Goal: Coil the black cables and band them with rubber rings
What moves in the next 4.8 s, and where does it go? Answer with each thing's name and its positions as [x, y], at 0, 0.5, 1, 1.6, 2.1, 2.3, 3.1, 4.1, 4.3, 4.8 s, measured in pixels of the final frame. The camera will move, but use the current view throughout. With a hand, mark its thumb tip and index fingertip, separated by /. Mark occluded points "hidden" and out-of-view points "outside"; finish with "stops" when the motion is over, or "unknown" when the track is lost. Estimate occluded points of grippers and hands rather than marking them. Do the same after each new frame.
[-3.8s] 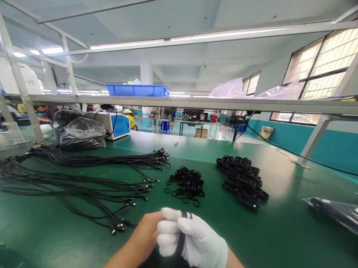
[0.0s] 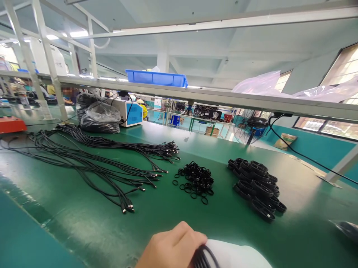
black cable: [200, 258] [197, 257] [182, 244] [185, 234] [182, 234] [178, 235] [185, 223] [181, 239] [186, 237] [186, 239]
left hand: [185, 246]/[201, 235] [196, 245]/[204, 245] [179, 223]/[193, 236] [180, 217]/[182, 211] [169, 220]/[184, 220] [166, 219]/[181, 219] [176, 249]/[184, 237] [171, 225]/[182, 224] [172, 221]/[175, 225] [177, 224]/[172, 233]

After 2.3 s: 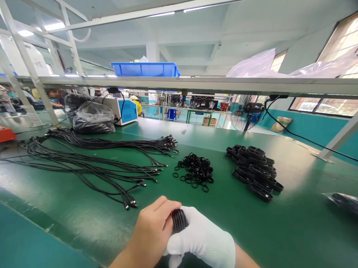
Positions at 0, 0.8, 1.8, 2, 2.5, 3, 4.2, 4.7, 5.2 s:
black cable: [179, 225] [185, 214] [183, 228] [187, 226] [188, 228] [187, 227] [198, 201] [190, 206] [194, 209]
left hand: [166, 212]/[182, 210] [179, 238]/[186, 226] [172, 217]/[183, 214] [173, 212]/[176, 216] [178, 214]/[174, 223] [177, 216]/[182, 216] [183, 197]/[178, 205] unknown
right hand: [165, 254]/[167, 241] [173, 213]/[170, 212] [175, 252]/[173, 247] [180, 245]/[171, 238] [179, 239]/[168, 232] [178, 246]/[172, 239] [186, 206]/[189, 195] [185, 217]/[187, 207] [182, 224]/[180, 199]

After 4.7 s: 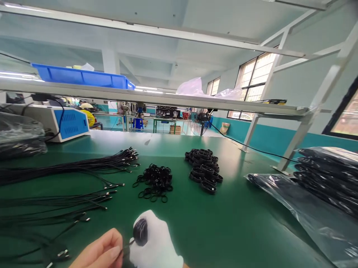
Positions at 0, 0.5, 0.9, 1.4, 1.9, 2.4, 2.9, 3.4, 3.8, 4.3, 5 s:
black cable: [140, 232] [143, 235] [134, 253] [138, 244] [141, 245] [140, 250] [122, 255] [127, 262] [123, 255] [123, 255] [119, 259]
black rubber ring: [128, 244] [125, 245] [134, 256] [127, 248] [129, 262] [134, 248] [122, 256] hidden hidden hidden hidden
right hand: [134, 249]/[137, 235] [126, 262]/[129, 228] outside/[134, 218] outside/[128, 248] outside/[125, 246] outside/[130, 241] [130, 257]/[110, 255] [118, 255]/[117, 252] outside/[115, 249] outside/[118, 246] outside/[112, 249]

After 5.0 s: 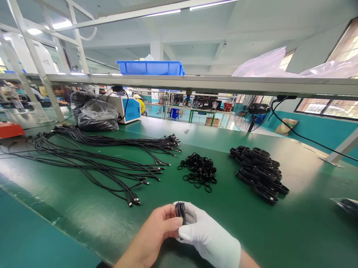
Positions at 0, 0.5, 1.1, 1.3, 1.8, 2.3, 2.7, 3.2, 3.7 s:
black cable: [181, 218] [181, 219] [179, 224] [178, 226] [179, 223] [180, 219] [180, 217] [182, 216] [179, 216]
left hand: [186, 222]/[189, 217] [185, 223]/[189, 216] [170, 218]/[180, 207] [168, 215]/[181, 212] [169, 207]/[177, 207] [171, 210]/[180, 209] [175, 205]/[180, 203] [175, 203]/[181, 194] [175, 209]/[179, 197]
right hand: [181, 236]/[173, 208] [178, 238]/[173, 212] [177, 247]/[168, 218] [178, 246]/[166, 216] [185, 210]/[168, 211] [177, 244]/[172, 212] [175, 237]/[172, 209] [183, 226]/[174, 209] [183, 217]/[171, 222]

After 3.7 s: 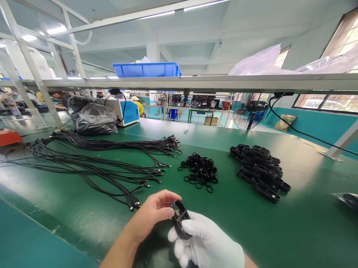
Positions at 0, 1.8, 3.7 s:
black cable: [181, 220] [265, 166] hidden
left hand: [176, 212]/[180, 199] [174, 199]/[175, 204] [144, 203]/[159, 196]
right hand: [185, 220]/[172, 226] [261, 160]/[258, 156] [172, 249]/[162, 259]

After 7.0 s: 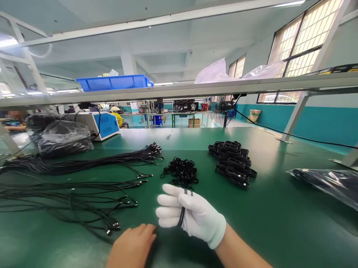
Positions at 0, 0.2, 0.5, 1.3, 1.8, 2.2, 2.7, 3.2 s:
black cable: [182, 212] [178, 214] [169, 247] [173, 226] [164, 248] [172, 222] [158, 261] [163, 255]
black rubber ring: [192, 194] [186, 197] [174, 228] [178, 211] [168, 232] [182, 204] [163, 235] [167, 229]
left hand: [149, 234]/[153, 239] [161, 247]/[161, 260] [164, 228]/[163, 228] [161, 242]/[163, 245] [152, 230]/[158, 237] [150, 253]/[158, 252] [151, 248]/[147, 242] [152, 233]/[159, 237]
right hand: [189, 198]/[178, 196] [174, 202]/[166, 197] [170, 255]/[144, 258] [162, 227]/[154, 220] [160, 255]/[151, 251] [167, 203]/[162, 197] [148, 260]/[138, 264] [154, 248]/[142, 266]

